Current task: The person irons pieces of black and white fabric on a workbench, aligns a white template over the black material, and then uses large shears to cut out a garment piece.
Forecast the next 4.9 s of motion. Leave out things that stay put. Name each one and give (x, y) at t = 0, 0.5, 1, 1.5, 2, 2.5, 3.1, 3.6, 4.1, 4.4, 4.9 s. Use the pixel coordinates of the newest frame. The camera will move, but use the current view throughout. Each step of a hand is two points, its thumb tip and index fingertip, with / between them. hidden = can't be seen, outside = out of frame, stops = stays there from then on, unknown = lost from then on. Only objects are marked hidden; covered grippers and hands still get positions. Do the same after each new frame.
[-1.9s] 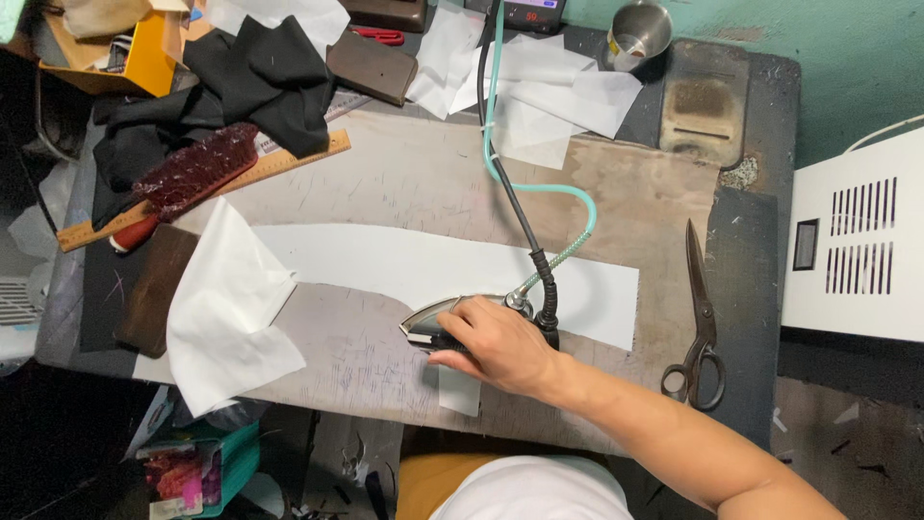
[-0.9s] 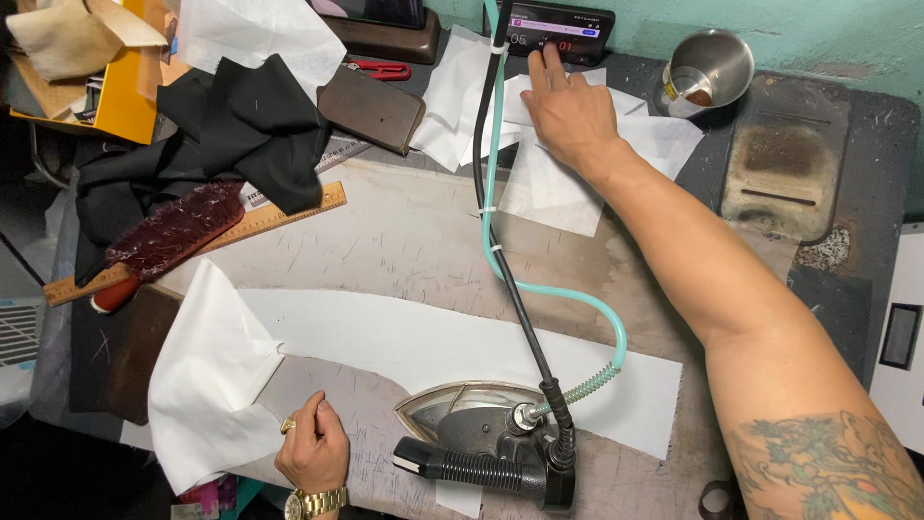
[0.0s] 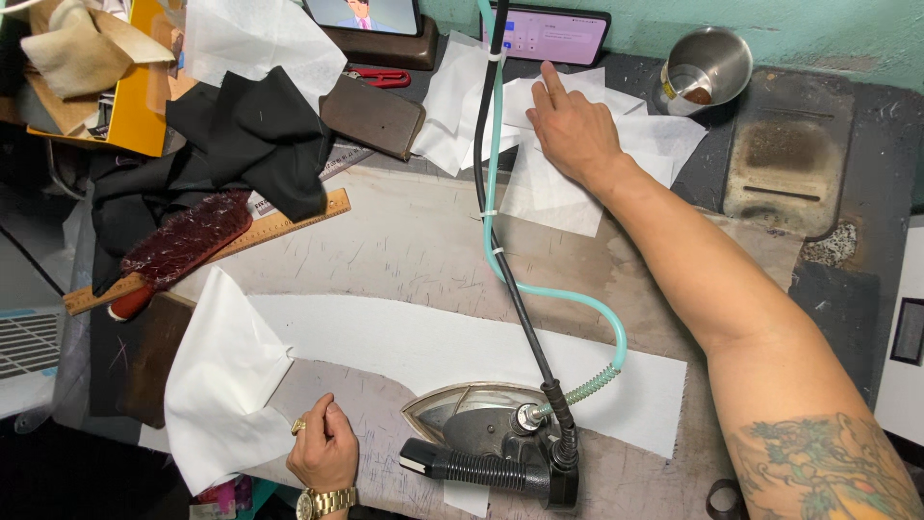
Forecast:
steam iron: (489, 438) (489, 438) (489, 438) (472, 427) (484, 408) (493, 473) (479, 484) outside outside (446, 489) (404, 489)
left hand: (327, 406)/(330, 397) (326, 405)/(329, 396) (329, 401)/(332, 393) (330, 396)/(332, 390) (327, 414)/(330, 407) (371, 433)/(377, 427) (366, 425)/(373, 421) outside (340, 454)/(346, 446) (316, 423)/(319, 417) (318, 419)/(323, 414)
right hand: (531, 115)/(542, 88) (530, 112)/(538, 84) (567, 132)/(575, 100) (431, 482)/(435, 439) (435, 440)/(475, 415) (475, 464)/(506, 474) (462, 490)/(501, 488) outside outside (438, 475)/(477, 479) (383, 490)/(424, 492)

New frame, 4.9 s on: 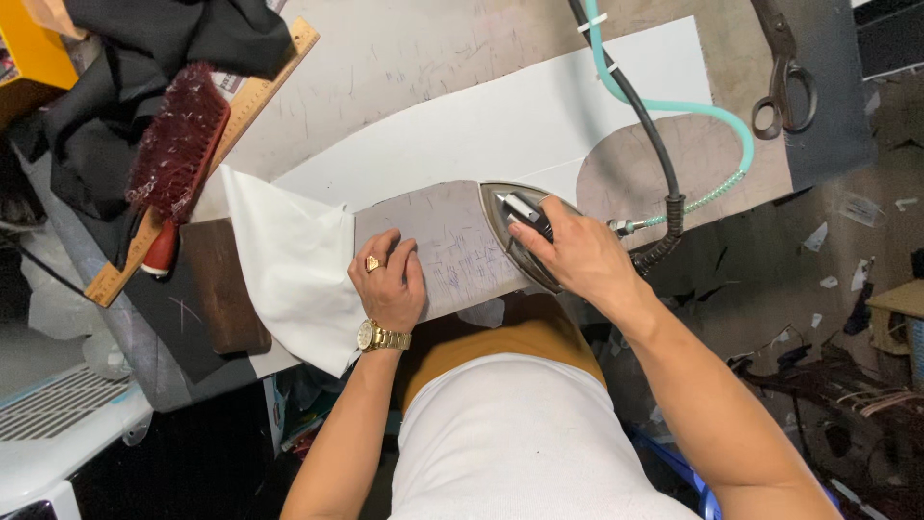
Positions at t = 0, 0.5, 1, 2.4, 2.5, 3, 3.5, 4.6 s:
steam iron: (528, 231) (579, 281) (560, 199) (582, 203) (580, 200) (579, 200) (589, 209) (589, 209)
white cloth: (292, 269) (292, 269) (292, 269) (231, 275) (224, 275) (245, 269) (324, 304) outside
left hand: (412, 252)/(414, 245) (414, 252)/(416, 246) (410, 253)/(413, 248) (131, 276)/(125, 265) (126, 274)/(109, 259) (204, 276)/(189, 272) (314, 326)/(320, 322) outside
right hand: (516, 231)/(544, 229) (569, 264)/(594, 259) (551, 170)/(586, 191) (572, 160)/(598, 194) (571, 159)/(598, 194) (573, 160)/(599, 194) (376, 355)/(355, 293) (107, 313)/(121, 305)

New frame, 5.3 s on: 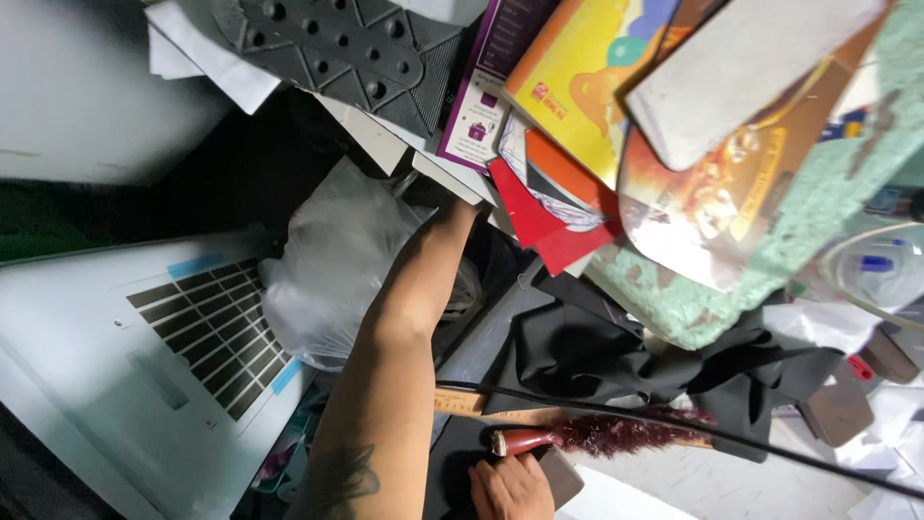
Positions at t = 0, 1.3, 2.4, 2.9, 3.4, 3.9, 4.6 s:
dark wooden pressing block: (557, 477) (557, 477) (557, 477) (549, 511) outside outside outside
left hand: (509, 168)/(503, 172) (384, 291)/(371, 292) (479, 475)/(477, 464) outside outside outside outside
right hand: (472, 467)/(478, 462) (475, 466)/(479, 462) outside outside outside outside outside

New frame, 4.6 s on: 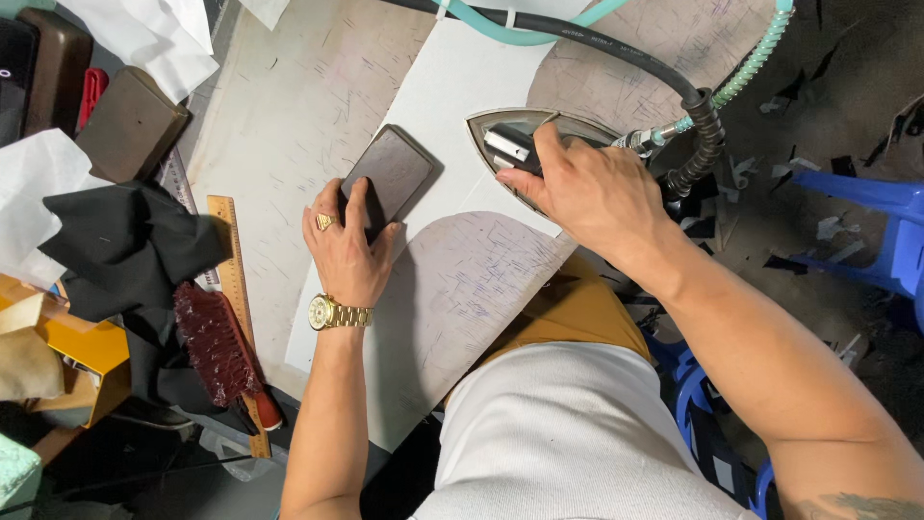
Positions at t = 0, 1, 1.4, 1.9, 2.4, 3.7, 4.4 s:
steam iron: (541, 156) (677, 93) (587, 172) (479, 216) (528, 212) (487, 234) (513, 232)
dark wooden pressing block: (384, 179) (543, 169) (338, 211) (332, 232) (333, 238) (297, 337) (310, 370)
left hand: (394, 224)/(364, 179) (513, 180)/(549, 155) (357, 253)/(322, 227) (346, 268)/(316, 254) (351, 266)/(320, 251) (318, 357)/(283, 359) (284, 207)/(270, 191)
right hand: (503, 183)/(549, 151) (657, 61)/(703, 42) (570, 166)/(606, 168) (444, 240)/(484, 212) (474, 244)/(520, 231) (446, 244)/(495, 229) (666, 151)/(665, 124)

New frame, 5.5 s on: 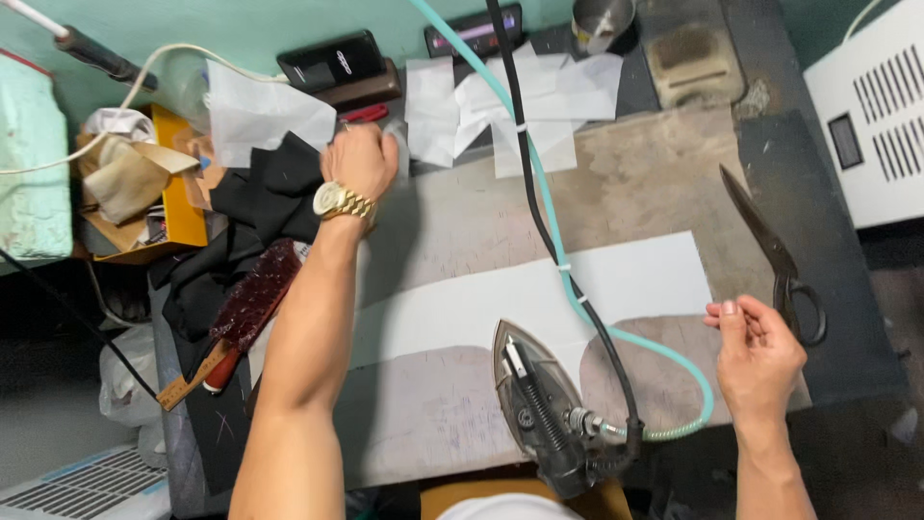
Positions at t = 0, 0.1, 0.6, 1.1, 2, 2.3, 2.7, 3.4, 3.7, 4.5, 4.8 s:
small white interfacing piece: (396, 149) (417, 182) (676, 315) (818, 318) (685, 290) (661, 273) (664, 276) stops
large tailor shears: (780, 263) (780, 263) (780, 263) (780, 263) (780, 263) (780, 263) (780, 263) (780, 263) (780, 263) (780, 263) (763, 231)
left hand: (381, 142)/(375, 156) (412, 159)/(393, 192) (689, 296)/(664, 329) (887, 408)/(857, 348) (689, 294)/(688, 313) (668, 282)/(659, 301) (669, 286)/(663, 305) (666, 291)/(662, 309) (665, 292)/(658, 310) (683, 316)/(683, 290) (684, 317)/(681, 292)
right hand: (730, 302)/(731, 298) (732, 291)/(733, 285) (747, 298)/(734, 286) (820, 302)/(815, 284) (714, 272)/(709, 258) (684, 256)/(681, 242) (689, 261)/(691, 238) (688, 263)/(692, 237) (704, 275)/(705, 256) (698, 299)/(695, 261) (748, 247)/(741, 235)

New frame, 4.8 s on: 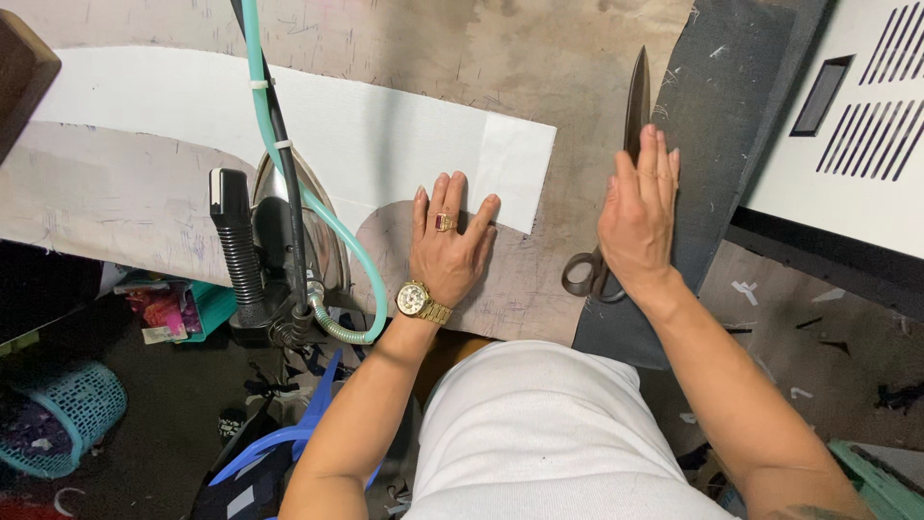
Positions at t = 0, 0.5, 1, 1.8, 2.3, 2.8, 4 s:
steam iron: (282, 243) (282, 243) (282, 243) (282, 243) (282, 243) (282, 243) (268, 228)
dark wooden pressing block: (22, 84) (22, 84) (22, 84) (22, 84) (22, 84) (22, 84) (188, 95)
large tailor shears: (632, 166) (665, 172) (665, 172) (665, 172) (665, 172) (671, 141) (638, 185)
left hand: (493, 224)/(498, 195) (493, 226)/(498, 197) (493, 225)/(497, 196) (493, 227)/(500, 197) (492, 227)/(498, 196) (395, 396)/(402, 380) (158, 138)/(133, 84)
right hand: (609, 177)/(613, 159) (539, 196)/(547, 172) (522, 203)/(539, 165) (529, 202)/(541, 162) (513, 212)/(533, 164) (664, 160)/(664, 133) (184, 225)/(254, 202)

